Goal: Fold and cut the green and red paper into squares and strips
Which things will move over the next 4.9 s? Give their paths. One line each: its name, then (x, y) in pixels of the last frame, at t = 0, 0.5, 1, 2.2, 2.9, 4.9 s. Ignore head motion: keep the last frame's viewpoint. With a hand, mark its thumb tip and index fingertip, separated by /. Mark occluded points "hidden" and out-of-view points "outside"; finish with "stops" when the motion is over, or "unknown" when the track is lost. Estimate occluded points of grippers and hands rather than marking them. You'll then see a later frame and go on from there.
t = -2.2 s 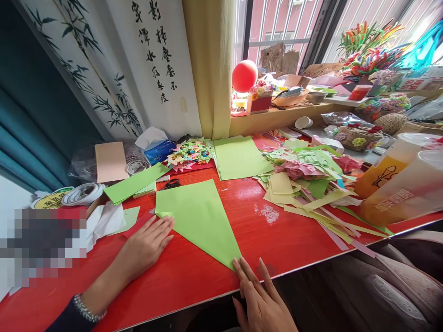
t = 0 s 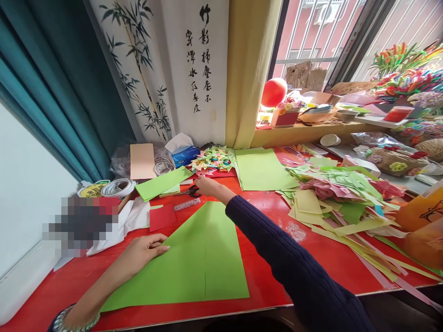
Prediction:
green paper sheet with diagonal crease: (187, 261) (199, 250) (198, 186) (197, 185) (197, 187) hidden
black-handled scissors: (190, 191) (202, 178) (262, 195) (240, 220) stops
left hand: (171, 246)/(169, 249) (183, 233)/(179, 233) (187, 191)/(185, 187) (182, 193)/(183, 186) (182, 193)/(182, 187) unknown
right hand: (197, 193)/(196, 187) (205, 183)/(208, 180) (255, 203)/(258, 202) (231, 224)/(236, 232) (230, 224)/(241, 234) (230, 219)/(242, 235)

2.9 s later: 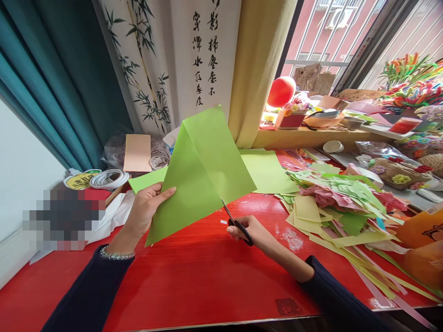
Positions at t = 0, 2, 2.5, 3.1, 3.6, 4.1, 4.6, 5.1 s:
green paper sheet with diagonal crease: (192, 184) hidden (198, 202) (199, 204) (201, 207) (205, 211) (205, 215) (207, 218)
right hand: (225, 228)/(236, 238) (226, 222)/(237, 240) (226, 223)/(236, 239) (227, 221)/(236, 239) (228, 220)/(235, 238) (229, 219)/(239, 237) (228, 218)/(246, 230) (229, 217)/(248, 228)

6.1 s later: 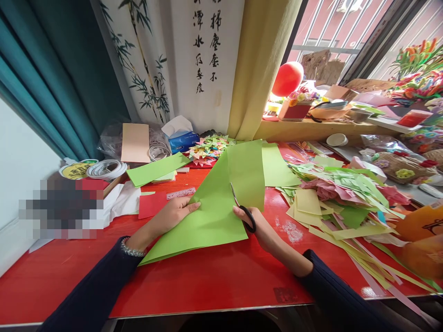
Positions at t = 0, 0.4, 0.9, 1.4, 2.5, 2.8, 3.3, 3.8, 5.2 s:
green paper sheet with diagonal crease: (211, 214) (211, 215) (212, 216) (214, 218) (216, 225) (216, 226) (217, 228) (218, 230) (215, 260)
black-handled scissors: (242, 207) (242, 207) (243, 206) (244, 205) (249, 202) (251, 201) (251, 199) (255, 198) (247, 208)
left hand: (201, 204)/(204, 208) (201, 206)/(204, 210) (203, 207)/(202, 213) (205, 209)/(204, 216) (209, 213)/(209, 219) (210, 215)/(209, 220) (212, 216)/(211, 222) (213, 219)/(212, 225) (227, 190)/(228, 192)
right hand: (231, 208)/(247, 220) (231, 207)/(248, 220) (231, 208)/(248, 219) (232, 206)/(249, 219) (234, 203)/(253, 215) (234, 203)/(252, 214) (236, 199)/(251, 212) (237, 198)/(252, 210) (229, 207)/(244, 219)

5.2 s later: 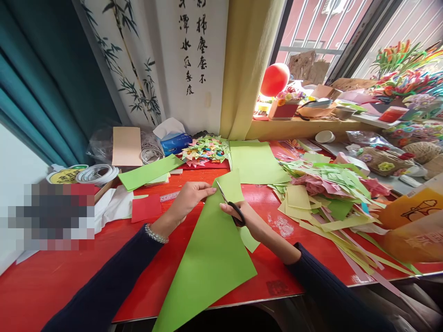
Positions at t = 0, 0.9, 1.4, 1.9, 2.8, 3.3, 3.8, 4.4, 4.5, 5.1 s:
green paper sheet with diagonal crease: (208, 258) (211, 269) (183, 266) (183, 264) (187, 245) (214, 240) (215, 203) (224, 178) (224, 174) (222, 229)
black-handled scissors: (230, 205) (229, 206) (257, 186) (275, 207) stops
green rectangular paper offcut: (240, 210) (245, 215) (262, 245) stops
left hand: (218, 189)/(220, 191) (220, 194)/(223, 198) (204, 199)/(201, 201) (203, 202)/(207, 195) (188, 178)/(184, 187) (200, 199)/(204, 191) (191, 185)/(192, 181) (185, 188)/(191, 180) (185, 188)/(193, 176) (210, 194)/(214, 190)
right hand: (221, 206)/(236, 216) (219, 209)/(235, 217) (245, 186)/(247, 198) (275, 209)/(278, 203) (210, 221)/(217, 221) (234, 200)/(234, 203) (241, 191)/(238, 189) (247, 182)/(246, 190) (257, 172)/(244, 181) (228, 187)/(225, 183)

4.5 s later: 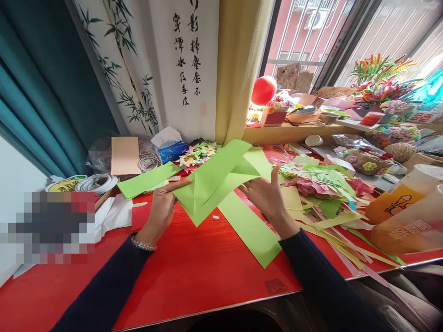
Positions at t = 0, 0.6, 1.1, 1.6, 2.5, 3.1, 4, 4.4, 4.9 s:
green paper sheet with diagonal crease: (220, 179) (221, 231) (221, 245) (222, 251) (228, 250) (241, 249) (245, 250) (245, 250) (244, 246)
left hand: (184, 194)/(191, 182) (208, 198)/(212, 194) (212, 202)/(212, 199) (208, 198)/(209, 199) (204, 199)/(202, 206) (206, 198)/(211, 196) (206, 199)/(213, 196) (204, 197)/(214, 195) (207, 198)/(213, 201)
right hand: (251, 176)/(239, 185) (225, 191)/(222, 187) (221, 196)/(219, 201) (221, 195)/(222, 204) (227, 192)/(235, 203) (233, 188)/(233, 198) (232, 189)/(230, 197) (232, 189)/(232, 199) (235, 187)/(232, 195)

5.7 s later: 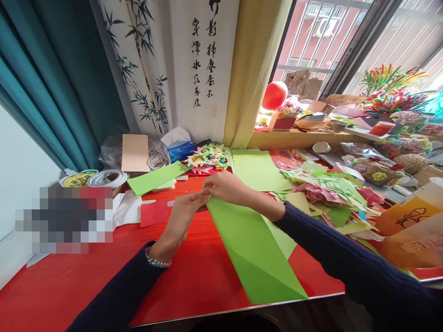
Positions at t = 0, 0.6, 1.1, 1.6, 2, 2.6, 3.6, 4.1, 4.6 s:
green paper sheet with diagonal crease: (251, 249) (230, 235) (245, 181) (242, 165) (214, 196) (216, 197) (220, 189) stops
left hand: (211, 194)/(215, 194) (208, 191)/(209, 195) (229, 213)/(226, 221) (220, 208)/(223, 217) (212, 196)/(213, 190) (201, 194)/(215, 191) (193, 182)/(192, 177) stops
right hand: (203, 189)/(205, 194) (202, 172)/(203, 177) (236, 130)/(235, 135) (233, 139)/(227, 144) (215, 244)/(214, 226) (251, 175)/(227, 183) (259, 179)/(256, 185) (259, 179)/(255, 184) (259, 179)/(259, 189)

